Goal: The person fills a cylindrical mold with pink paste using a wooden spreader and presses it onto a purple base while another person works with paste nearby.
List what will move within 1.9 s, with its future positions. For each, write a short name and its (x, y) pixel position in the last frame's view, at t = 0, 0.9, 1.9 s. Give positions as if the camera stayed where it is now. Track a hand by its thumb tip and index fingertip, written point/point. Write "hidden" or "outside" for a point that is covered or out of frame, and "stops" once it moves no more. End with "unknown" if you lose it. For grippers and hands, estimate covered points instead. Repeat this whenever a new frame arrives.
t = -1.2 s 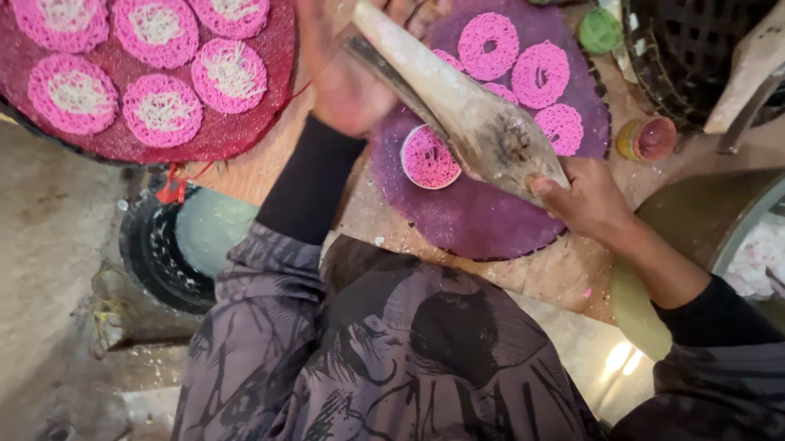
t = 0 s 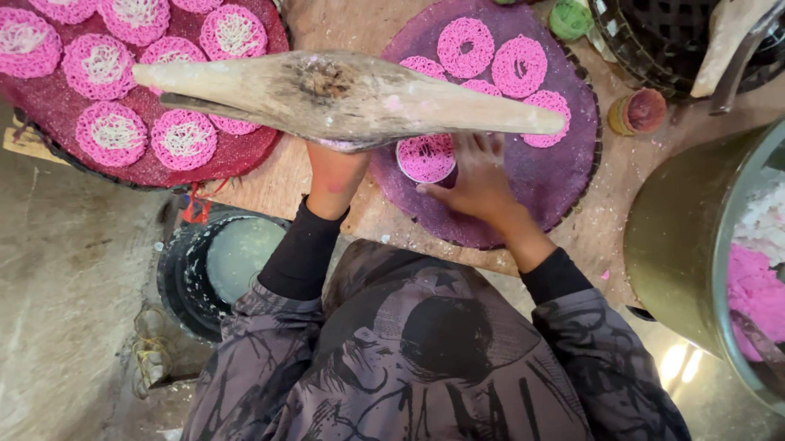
wooden dough press: (343, 98) (335, 105) (719, 218)
white ring mold: (426, 154) (497, 180) hidden
metal press cylinder: (343, 145) (335, 148) (562, 228)
left hand: (382, 122)/(360, 98) (378, 128)/(345, 96) (549, 225)/(564, 211)
right hand: (424, 188)/(455, 124) (465, 202)/(524, 144) (702, 181)/outside

